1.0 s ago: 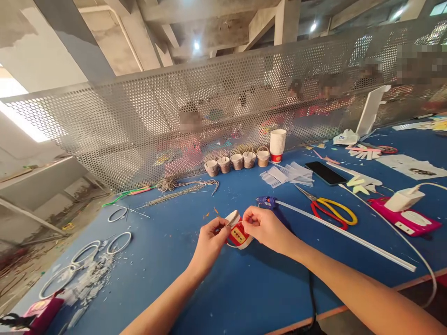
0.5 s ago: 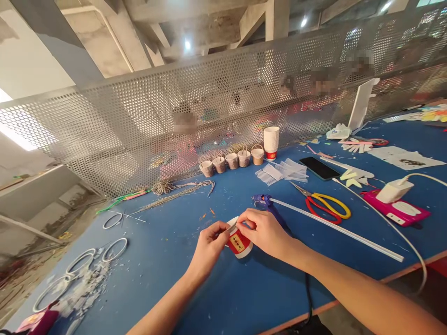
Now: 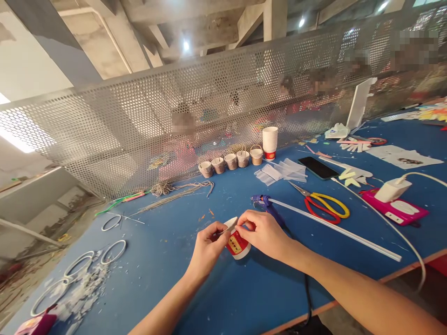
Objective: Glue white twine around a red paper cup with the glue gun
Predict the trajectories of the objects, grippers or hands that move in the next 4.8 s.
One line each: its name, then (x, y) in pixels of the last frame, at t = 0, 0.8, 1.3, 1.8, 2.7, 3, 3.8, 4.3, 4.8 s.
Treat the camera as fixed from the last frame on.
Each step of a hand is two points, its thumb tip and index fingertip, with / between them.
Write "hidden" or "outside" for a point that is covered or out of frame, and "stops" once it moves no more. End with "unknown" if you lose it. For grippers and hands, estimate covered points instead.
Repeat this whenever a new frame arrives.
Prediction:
red paper cup: (237, 240) (237, 238) (236, 237) (232, 226) (231, 225) (231, 225) (231, 226) (228, 221) (227, 221)
white twine: (230, 233) (231, 229) (231, 229) (232, 246) (234, 246) (234, 246) (235, 246) (240, 244) (239, 246)
left hand: (230, 233)/(228, 241) (228, 231)/(226, 241) (228, 233)/(226, 242) (223, 233)/(232, 231) (227, 233)/(232, 235) (230, 232)/(231, 235) (223, 228)/(223, 234) (221, 224)/(220, 228) (219, 224)/(218, 227)
right hand: (240, 227)/(242, 232) (239, 224)/(241, 228) (239, 225)/(234, 221) (239, 228)/(235, 231) (240, 224)/(241, 231) (240, 225)/(241, 231) (243, 220)/(241, 219) (273, 218)/(288, 227) (262, 208)/(261, 211)

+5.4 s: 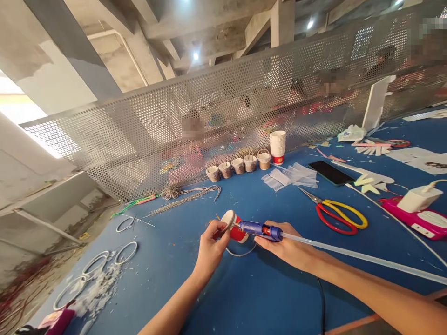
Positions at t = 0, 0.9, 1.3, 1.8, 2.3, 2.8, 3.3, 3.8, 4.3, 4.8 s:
blue glue gun: (262, 231) (262, 238) (264, 234) (265, 231) (268, 225) (269, 223) (267, 230) (272, 208) stops
right hand: (256, 236)/(266, 244) (257, 242)/(265, 246) (258, 237)/(266, 243) (258, 235)/(268, 242) (261, 231)/(270, 241) (262, 229)/(269, 239) (259, 236)/(269, 244) (267, 211)/(271, 218) (282, 224)/(298, 232) (239, 230)/(239, 230)

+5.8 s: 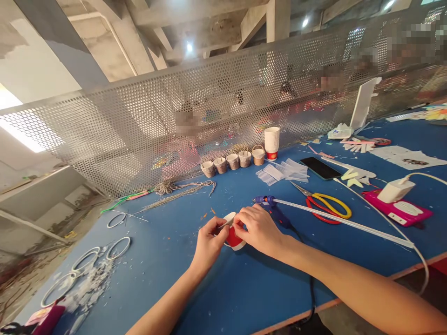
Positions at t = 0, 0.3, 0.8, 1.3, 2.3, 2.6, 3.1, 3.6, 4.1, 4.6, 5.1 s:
red paper cup: (233, 232) (234, 233) (234, 233) (235, 234) (236, 227) (236, 229) (237, 236) (233, 231) (227, 213) (232, 224) (225, 213)
white twine: (228, 245) (228, 245) (226, 244) (227, 244) (231, 245) (231, 245) (231, 227) (234, 246) (231, 245) (231, 245) (236, 254)
left hand: (228, 227)/(229, 232) (227, 228)/(228, 234) (225, 225)/(227, 235) (227, 228)/(228, 234) (227, 224)/(230, 230) (230, 227)/(232, 231) (232, 228)/(232, 234) (220, 222)/(229, 229) (221, 216)/(222, 219) (226, 224)/(225, 230) (219, 219)/(220, 224)
right hand: (240, 220)/(239, 228) (240, 221)/(241, 228) (240, 219)/(242, 227) (240, 216)/(242, 224) (241, 216)/(240, 219) (240, 220)/(240, 225) (241, 220)/(242, 228) (249, 212)/(248, 217) (276, 224)/(277, 229) (245, 223)/(242, 223) (271, 254)/(260, 247)

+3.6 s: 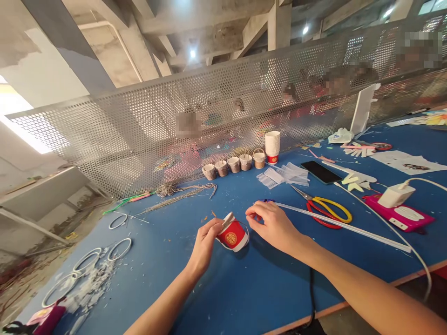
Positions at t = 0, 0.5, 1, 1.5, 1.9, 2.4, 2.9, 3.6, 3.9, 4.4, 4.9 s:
red paper cup: (233, 234) (227, 216) (232, 226) (226, 215) (229, 216) (229, 218) (232, 221) (233, 222) (234, 224) (236, 227) (235, 230)
blue glue gun: (269, 203) (269, 203) (269, 203) (269, 203) (269, 207) (261, 212) (259, 229) (261, 228) (262, 229) (265, 222) (266, 223)
left hand: (221, 224)/(229, 231) (222, 218)/(223, 222) (226, 226)/(225, 232) (220, 221)/(220, 227) (220, 222)/(222, 227) (224, 224)/(223, 229) (229, 226)/(226, 231) stops
right hand: (250, 215)/(249, 220) (276, 227)/(277, 233) (246, 226)/(243, 226) (271, 257)/(260, 251) (271, 214)/(273, 210) (257, 220)/(262, 229) (252, 236)/(262, 241) (254, 235)/(265, 241) (256, 236)/(266, 241) (258, 229)/(271, 239) (258, 229)/(270, 239)

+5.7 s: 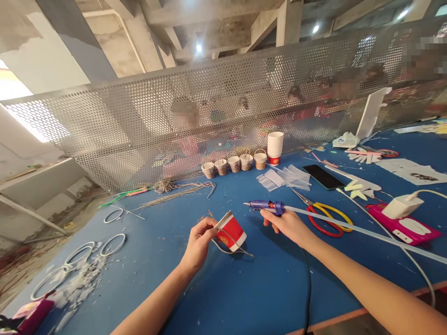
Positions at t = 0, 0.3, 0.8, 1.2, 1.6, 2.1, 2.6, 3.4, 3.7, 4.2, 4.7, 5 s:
red paper cup: (230, 232) (232, 228) (234, 226) (232, 230) (236, 237) (236, 242) (236, 245) (237, 238) (235, 238) (236, 243) (225, 226) (230, 228)
left hand: (217, 230)/(217, 233) (219, 230)/(222, 235) (227, 227)/(229, 232) (226, 231)/(232, 235) (231, 236)/(234, 241) (231, 237)/(232, 244) (229, 234)/(233, 240) (230, 234)/(232, 239) (232, 232)/(233, 237) (232, 235)/(234, 239) (220, 222)/(225, 228) (225, 226)/(227, 233)
right hand: (262, 211)/(268, 227) (262, 211)/(264, 212) (270, 246)/(268, 246) (237, 227)/(236, 232) (243, 227)/(243, 236) (241, 228)/(241, 236) (241, 227)/(243, 233) (243, 221)/(245, 228) (240, 229)/(240, 232) (241, 226)/(243, 233) (276, 237)/(285, 248) (271, 218)/(276, 218)

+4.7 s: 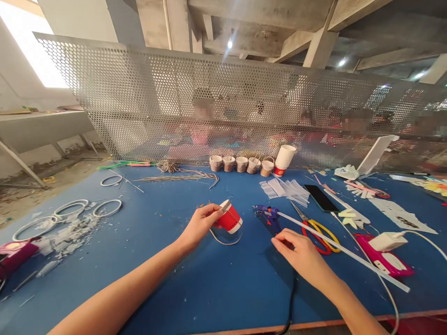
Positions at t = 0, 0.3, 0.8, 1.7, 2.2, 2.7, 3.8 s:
red paper cup: (228, 217) (232, 220) (230, 217) (231, 222) stops
blue glue gun: (268, 213) (270, 214) (265, 218) (262, 231) (264, 230) (265, 232) (268, 222)
left hand: (225, 212)/(227, 218) (229, 216)/(228, 223) (227, 219)/(225, 224) stops
right hand: (273, 238)/(278, 251) (268, 221)/(272, 223) (260, 225)/(258, 232) (254, 235)/(259, 247) (257, 233)/(259, 245) (257, 235)/(259, 247) (260, 225)/(268, 245)

